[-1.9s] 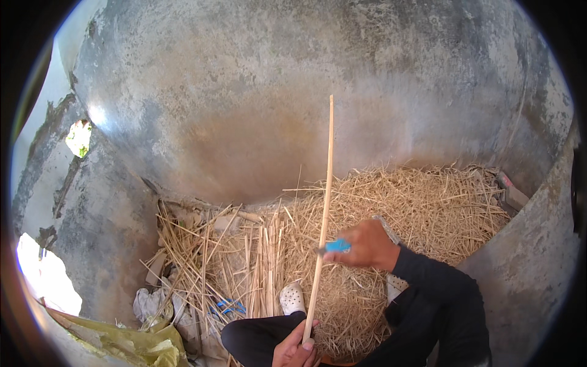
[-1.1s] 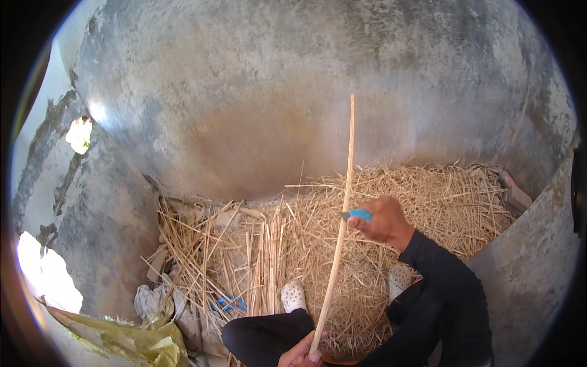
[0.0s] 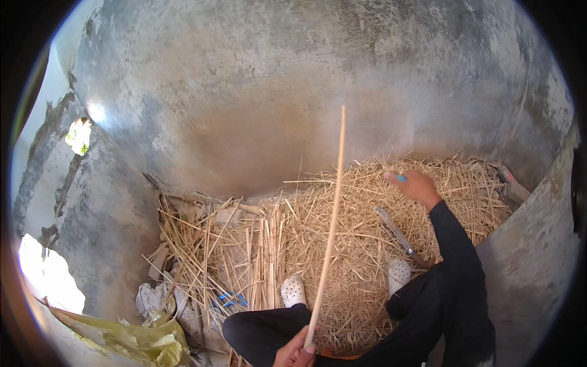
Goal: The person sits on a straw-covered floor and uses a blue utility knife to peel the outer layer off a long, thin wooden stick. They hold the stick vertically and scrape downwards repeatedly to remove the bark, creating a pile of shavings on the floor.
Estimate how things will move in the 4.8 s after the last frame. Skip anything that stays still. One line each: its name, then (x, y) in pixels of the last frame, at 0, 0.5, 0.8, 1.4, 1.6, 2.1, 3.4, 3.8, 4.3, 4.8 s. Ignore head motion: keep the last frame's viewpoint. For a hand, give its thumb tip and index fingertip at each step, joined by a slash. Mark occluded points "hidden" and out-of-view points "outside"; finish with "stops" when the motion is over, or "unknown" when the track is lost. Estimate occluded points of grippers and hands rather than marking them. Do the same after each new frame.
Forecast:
long thin wooden stick: (332, 231) (336, 224) (334, 225) (322, 224) (323, 222) (331, 234) (337, 231) (334, 235) (352, 240) (324, 237)
blue utility knife: (402, 179) (344, 254) (347, 234) (341, 234) (339, 241) (354, 197) (345, 252) (346, 231) (373, 178) (395, 161)
left hand: (312, 342)/(312, 322) (318, 334)/(318, 315) (315, 337)/(313, 318) (318, 338)/(311, 314) (315, 342)/(308, 321) (325, 353)/(318, 329) (321, 351)/(319, 331) (319, 355)/(317, 334) (327, 364)/(328, 342) (306, 350)/(306, 330)
right hand: (389, 179)/(409, 195) (336, 264)/(362, 251) (332, 249)/(359, 242) (328, 255)/(355, 242) (326, 256)/(357, 244) (339, 207)/(371, 207) (340, 252)/(365, 241) (337, 229)/(365, 226) (359, 185)/(382, 191) (382, 164)/(397, 175)

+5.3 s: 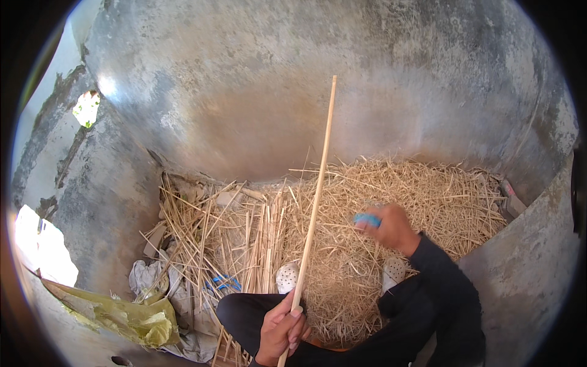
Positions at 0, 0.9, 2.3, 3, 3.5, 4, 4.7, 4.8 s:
long thin wooden stick: (314, 218) (332, 217) (343, 213) (333, 213) (330, 219) (330, 216) (343, 223) (358, 227)
blue utility knife: (368, 220) (341, 232) (361, 195) (354, 205) (345, 224) (345, 229) (365, 186) (388, 165)
left hand: (299, 310)/(304, 286) (312, 320)/(317, 300) (320, 284)/(326, 272) (317, 260)/(326, 267) (312, 281)/(326, 285) (313, 284)/(327, 288) (321, 300)/(335, 304) (328, 305)/(341, 310)
right hand: (356, 229)/(374, 226) (332, 229)/(359, 224) (342, 196)/(340, 211) (339, 220)/(364, 218) (333, 232)/(359, 230) (333, 236)/(361, 232) (354, 195)/(367, 196) (371, 168)/(387, 182)

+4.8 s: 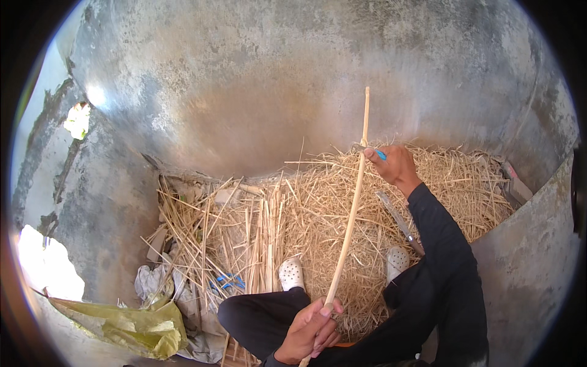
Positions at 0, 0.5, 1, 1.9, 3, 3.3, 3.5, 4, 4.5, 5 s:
long thin wooden stick: (351, 223) (366, 231) (316, 236) (309, 217) (325, 228) (315, 227) (328, 230) (329, 223) (326, 219) (318, 218)
blue utility knife: (380, 154) (398, 139) (394, 156) (319, 254) (350, 169) (333, 218) (346, 188) (407, 159) (337, 240) (328, 232)
left hand: (325, 307)/(339, 311) (327, 338)/(332, 346) (298, 320)/(311, 323) (294, 301)/(308, 303) (306, 309)/(321, 308) (303, 309)/(317, 308) (313, 319)/(326, 318) (307, 321)/(320, 312) (311, 310)/(312, 286) (308, 314)/(310, 293)
right hand: (362, 159)/(380, 171) (387, 135)/(404, 151) (380, 156)/(398, 170) (311, 263)/(338, 244) (336, 179)/(365, 183) (325, 221)/(351, 214) (336, 199)/(359, 200) (396, 153)/(410, 171) (331, 242)/(356, 230) (320, 236)/(344, 226)

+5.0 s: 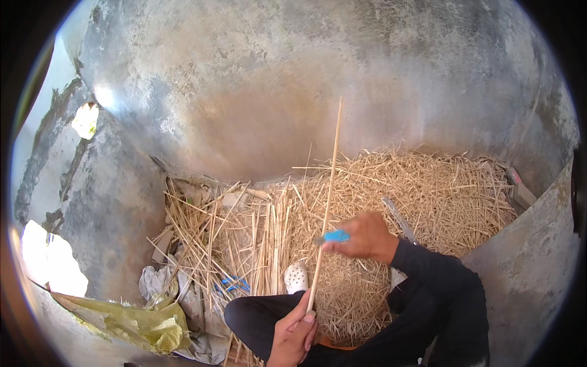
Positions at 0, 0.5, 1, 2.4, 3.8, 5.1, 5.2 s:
long thin wooden stick: (326, 223) (338, 230) (354, 246) (324, 231) (329, 226) (331, 219) (328, 219)
blue utility knife: (336, 237) (355, 205) (415, 160) (339, 222) (348, 211) (340, 240) (335, 247)
left hand: (314, 316)/(316, 296) (325, 338)/(323, 312) (324, 338)/(330, 321) (312, 328)/(311, 305) (316, 320)/(315, 297) (309, 324)/(315, 302) (305, 322)/(314, 302)
right hand: (327, 241)/(351, 231) (346, 208)/(363, 208) (403, 153)/(416, 167) (327, 227)/(348, 218) (333, 227)/(354, 222) (333, 238)/(352, 232) (328, 243)/(352, 235)

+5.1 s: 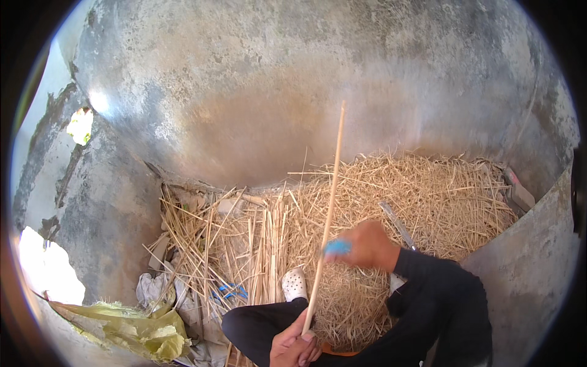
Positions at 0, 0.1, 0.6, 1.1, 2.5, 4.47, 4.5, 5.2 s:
long thin wooden stick: (327, 228) (323, 227) (319, 229) (318, 227) (328, 228) (361, 236) (346, 232) (329, 226)
blue utility knife: (337, 248) (331, 255) (333, 245) (341, 207) (343, 216) (424, 161) (413, 165) (342, 246)
left hand: (308, 334)/(314, 311) (304, 332)/(313, 311) (300, 322)/(309, 305) (305, 325)/(313, 304) (303, 332)/(312, 312) (313, 347)/(325, 329) (311, 345)/(322, 326) (303, 329)/(315, 311)
right hand: (329, 245)/(348, 239) (325, 251)/(349, 242) (323, 263)/(348, 245) (327, 219)/(358, 211) (328, 238)/(355, 231) (414, 152)/(419, 168) (404, 157)/(412, 174) (331, 262)/(358, 246)

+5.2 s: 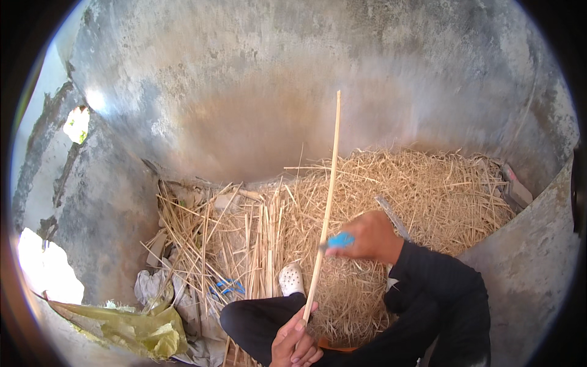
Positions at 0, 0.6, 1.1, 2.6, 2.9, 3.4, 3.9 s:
long thin wooden stick: (327, 220) (327, 227) (381, 245) (325, 223) (326, 229) (341, 234) (381, 248)
blue utility knife: (340, 240) (349, 205) (421, 142) (333, 263) (348, 209) (363, 177) (415, 148)
left hand: (300, 325)/(312, 306) (302, 332)/(313, 310) (325, 353)/(332, 336) (299, 329)/(310, 308) (301, 331)/(309, 309) (312, 344)/(321, 322) (332, 361)/(339, 341)
right hand: (329, 256)/(356, 241) (338, 211)/(367, 208) (408, 135)/(417, 152) (322, 282)/(348, 261) (333, 224)/(361, 220) (351, 191)/(374, 192) (404, 143)/(413, 159)

